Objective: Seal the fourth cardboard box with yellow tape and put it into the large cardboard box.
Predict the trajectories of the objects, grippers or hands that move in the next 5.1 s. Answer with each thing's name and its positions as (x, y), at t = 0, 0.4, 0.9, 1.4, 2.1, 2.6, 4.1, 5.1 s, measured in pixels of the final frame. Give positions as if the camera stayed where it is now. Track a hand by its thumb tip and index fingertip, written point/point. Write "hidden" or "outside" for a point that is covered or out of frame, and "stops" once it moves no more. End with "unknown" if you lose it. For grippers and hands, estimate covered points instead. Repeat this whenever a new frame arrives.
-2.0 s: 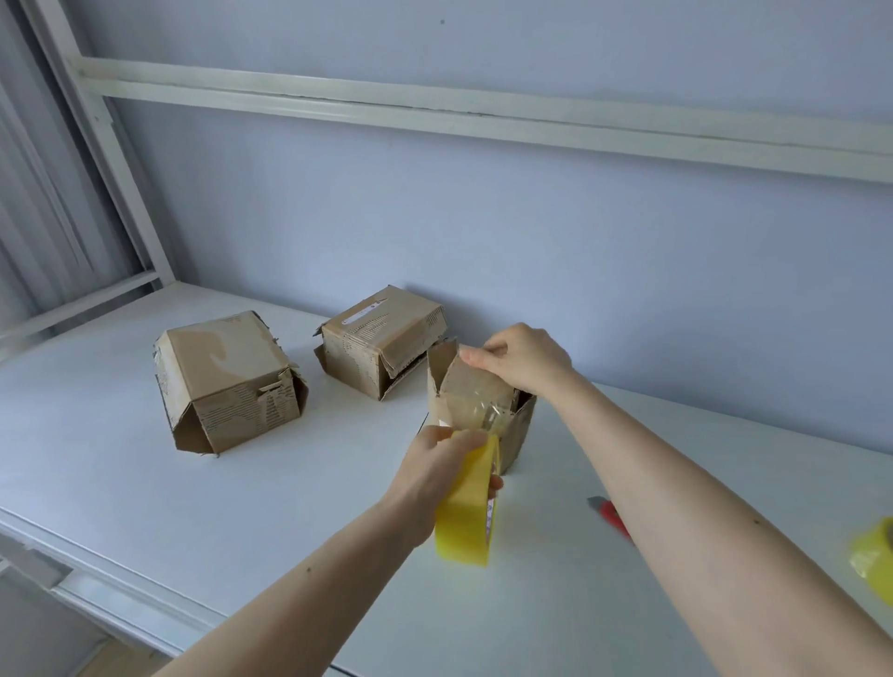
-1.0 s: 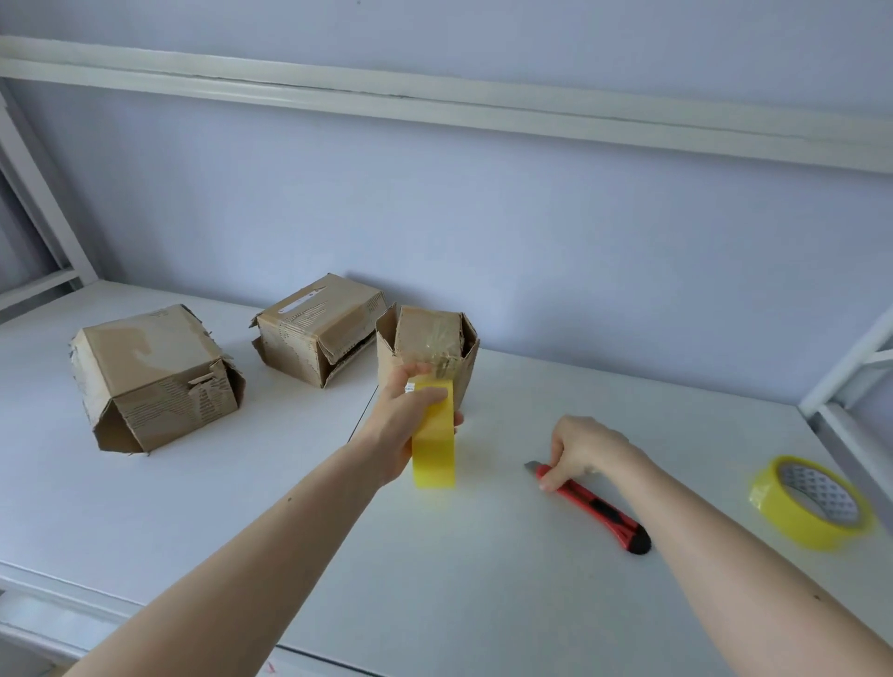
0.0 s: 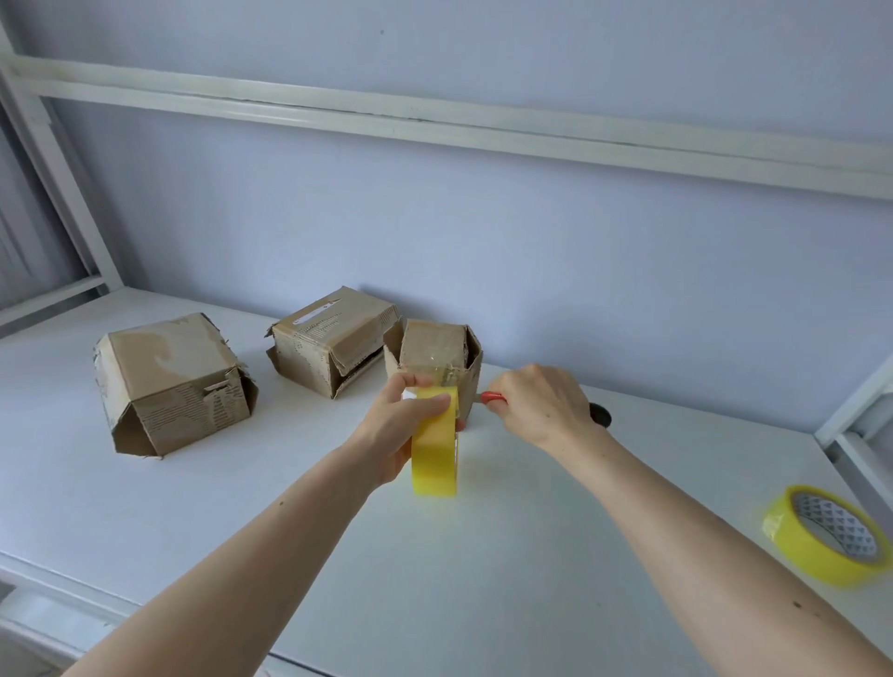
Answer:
yellow tape roll: (434, 441) (432, 444) (422, 454) (412, 457) (416, 458) (424, 456) (436, 452) (428, 504)
red utility knife: (541, 406) (491, 364) (486, 351) (516, 404) (510, 421) (505, 436) stops
left hand: (452, 405)/(437, 388) (445, 409)/(438, 390) (434, 420)/(428, 402) (425, 424)/(418, 404) (440, 433)/(430, 404) (450, 435)/(440, 393) (453, 386)/(452, 405) (467, 438)/(457, 455)
right hand: (496, 390)/(508, 399) (435, 368)/(447, 340) (429, 357)/(462, 349) (493, 360)/(506, 371) (417, 399)/(425, 406) (442, 352)/(446, 358) (436, 328)/(434, 326) (450, 301)/(447, 318)

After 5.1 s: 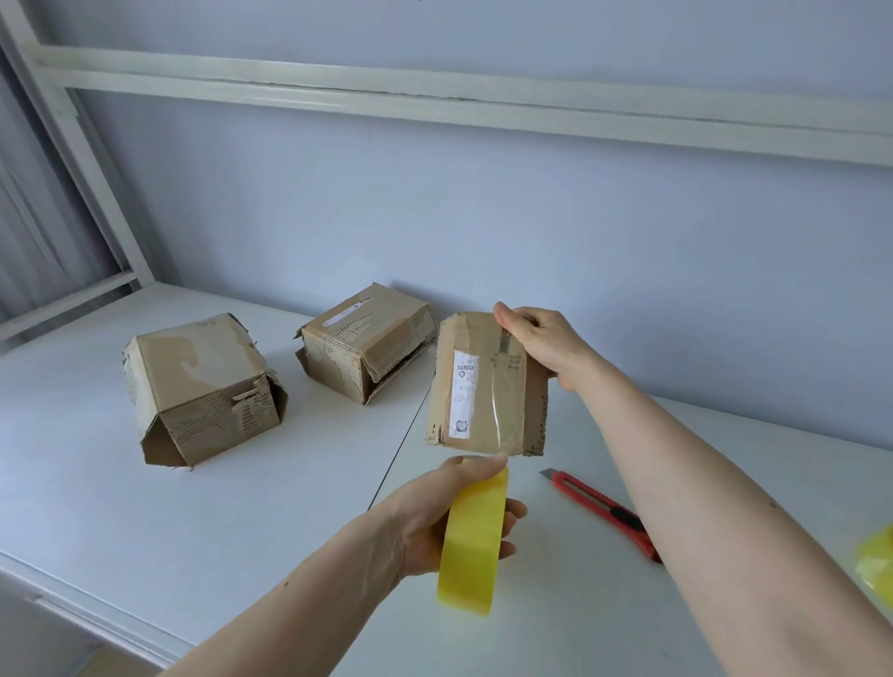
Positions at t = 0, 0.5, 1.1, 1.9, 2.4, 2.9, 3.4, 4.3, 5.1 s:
small cardboard box with white label: (490, 384) (493, 407) (473, 413) (484, 420) stops
yellow tape roll: (473, 539) (483, 550) (488, 512) (472, 555) (474, 563) (473, 562) (459, 571) (512, 544) (544, 560)
red utility knife: (608, 514) (608, 514) (608, 514) (608, 514) (578, 472) (588, 516) (590, 525) stops
left hand: (518, 467)/(503, 480) (535, 501)/(522, 495) (514, 470)/(517, 465) (501, 480)/(499, 493) (512, 513)/(483, 461) (510, 515)/(491, 473) (498, 527)/(507, 520) (559, 563)/(554, 459) (590, 512)/(579, 481)
right hand: (494, 305)/(489, 324) (488, 328)/(493, 365) (468, 384)/(476, 360) (545, 461)/(576, 464) (542, 454)/(551, 447) (554, 506)/(566, 499) (464, 459)/(472, 393) (528, 457)/(533, 469) (554, 469)/(551, 466)

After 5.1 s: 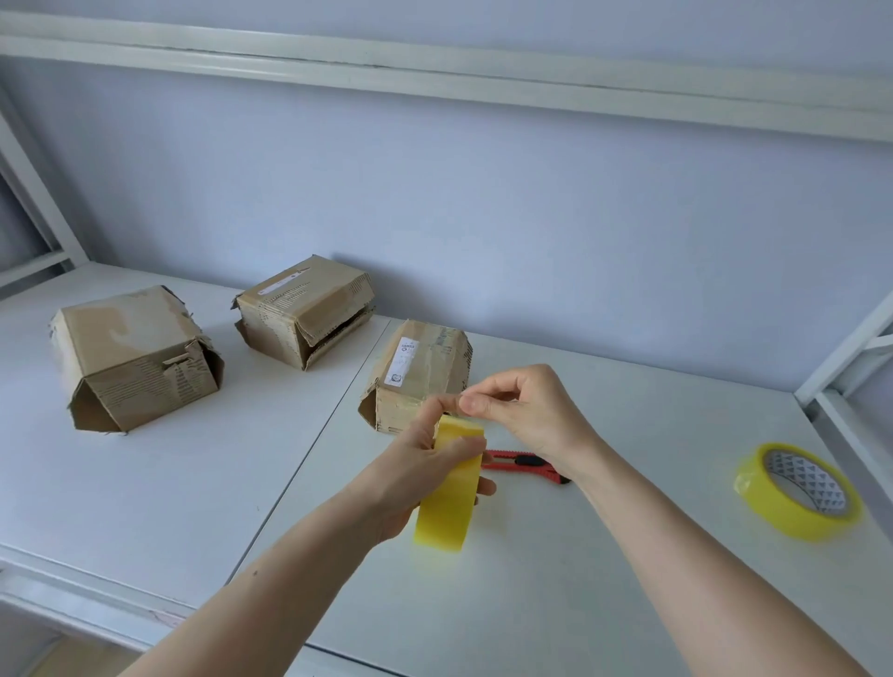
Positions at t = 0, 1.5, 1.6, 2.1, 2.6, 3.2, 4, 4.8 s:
small cardboard box with white label: (417, 375) (417, 375) (417, 375) (417, 381) (421, 412) (422, 414) (414, 405) (405, 362)
yellow tape roll: (451, 484) (518, 418) (520, 405) (536, 382) (533, 389) stops
left hand: (485, 437)/(480, 413) (519, 392)/(488, 373) (519, 389)/(495, 362) (416, 336)/(406, 312) (405, 361)/(407, 334) (402, 355)/(407, 336) (401, 349)/(404, 330) (388, 316)/(401, 328)
right hand: (459, 404)/(457, 402) (538, 351)/(540, 356) (532, 346)/(534, 353) (540, 345)/(540, 337) (439, 329)/(441, 353) (429, 343)/(447, 332) (405, 378)/(420, 370) (410, 285)/(424, 328)

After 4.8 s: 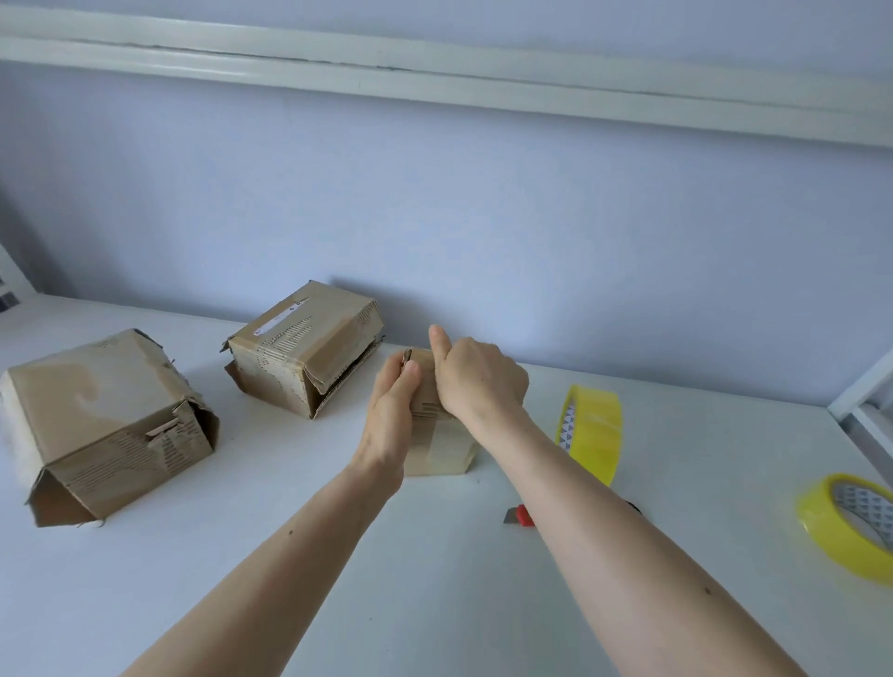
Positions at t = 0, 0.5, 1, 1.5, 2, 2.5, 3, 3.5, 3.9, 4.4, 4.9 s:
small cardboard box with white label: (444, 415) (435, 409) (434, 443) (438, 472) (432, 470) (437, 470) (454, 421) (439, 420) (434, 409) (431, 447) (437, 440)
left hand: (425, 365)/(441, 378) (406, 358)/(417, 370) (401, 346)/(409, 364) (416, 391)/(422, 419) (409, 394)/(416, 408) (410, 391)/(416, 405) (388, 345)/(417, 356) (406, 361)/(424, 373) (409, 342)/(431, 366) (389, 387)/(352, 357) (426, 395)/(420, 387)
right hand: (443, 323)/(456, 368) (435, 345)/(443, 354) (411, 332)/(445, 376) (433, 371)/(444, 396) (430, 406)/(445, 377) (439, 442)/(444, 407) (449, 339)/(490, 396) (424, 336)/(449, 366) (432, 335)/(448, 367) (487, 427)/(499, 460) (463, 410)/(465, 443)

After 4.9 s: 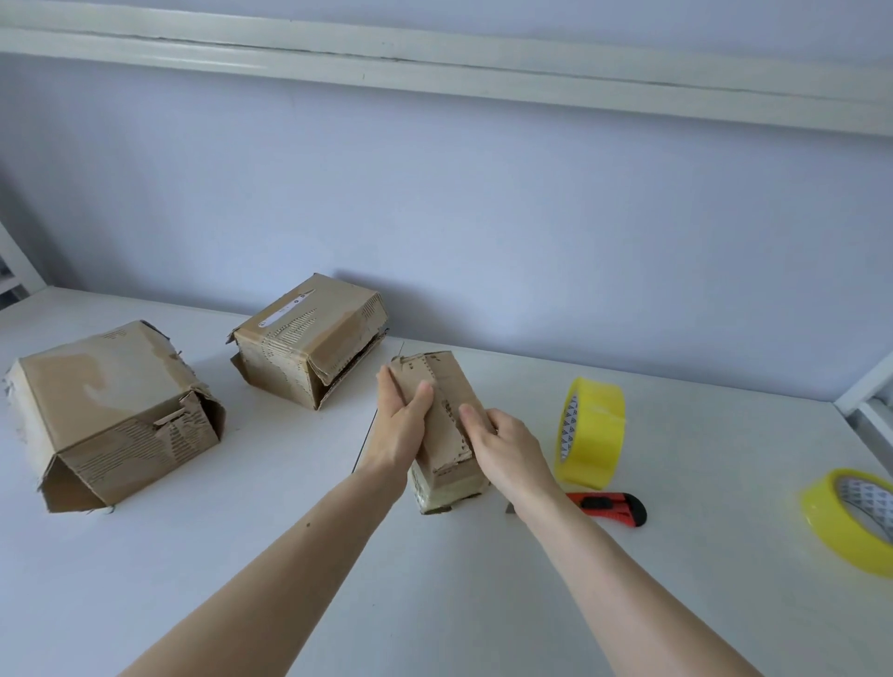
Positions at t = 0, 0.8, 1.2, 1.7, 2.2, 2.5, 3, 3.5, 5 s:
yellow tape roll: (590, 433) (590, 433) (597, 434) (565, 422) (530, 448) (518, 521) (513, 560) (493, 554) (495, 543)
left hand: (429, 387)/(423, 379) (425, 378)/(430, 355) (457, 361)/(446, 343) (568, 404)/(540, 366) (578, 398)/(564, 366) (563, 438)/(537, 420) (534, 516)/(500, 490) (491, 484)/(461, 463) (491, 474)/(436, 443)
right hand: (466, 402)/(467, 435) (517, 386)/(519, 387) (580, 423)/(598, 392) (585, 351)/(586, 361) (558, 291)/(558, 306) (540, 272)/(536, 288) (459, 290)/(459, 302) (417, 311)/(425, 322) (418, 356)/(426, 341)

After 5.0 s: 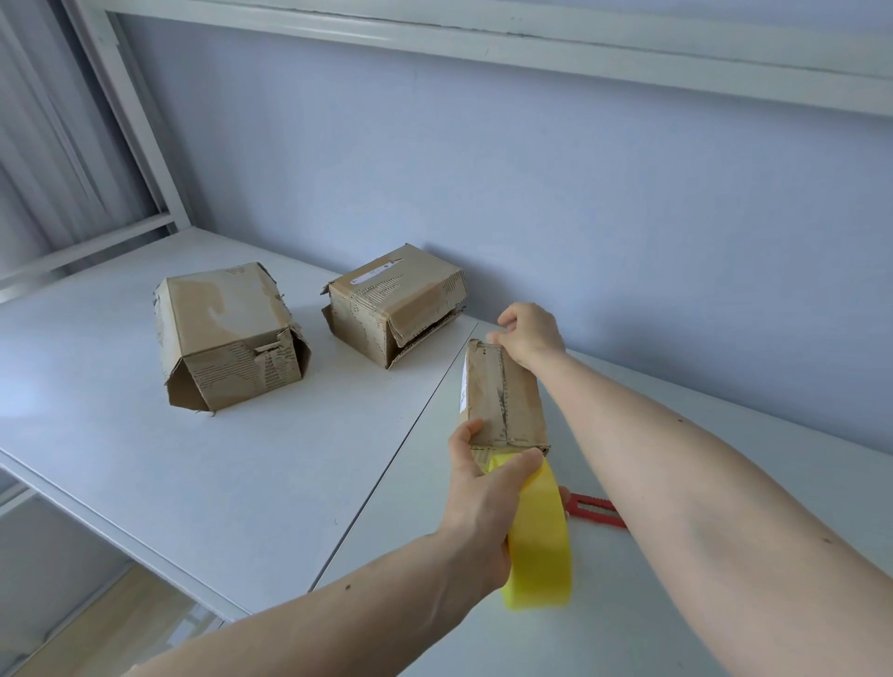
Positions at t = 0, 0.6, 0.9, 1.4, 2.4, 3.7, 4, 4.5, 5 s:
small cardboard box with white label: (502, 405) (506, 405) (502, 411) (503, 419) (488, 381) (541, 363) (539, 359) (536, 344) (526, 330)
yellow tape roll: (534, 529) (534, 529) (533, 530) (531, 532) (491, 495) (508, 490) (499, 482) (508, 461) (509, 432)
left hand: (543, 460)/(493, 419) (543, 455)/(490, 420) (544, 454)/(492, 422) (557, 474)/(487, 430) (519, 459)/(514, 453) (558, 407)/(508, 407) (541, 410)/(512, 402) (542, 402)/(530, 373) (537, 382)/(528, 354)
right hand: (490, 337)/(500, 325) (468, 333)/(489, 362) (473, 364)/(484, 342) (513, 393)/(487, 391) (510, 313)/(476, 349) (523, 295)/(573, 328) (516, 292)/(564, 326) (512, 286)/(557, 320) (519, 264)/(552, 302)

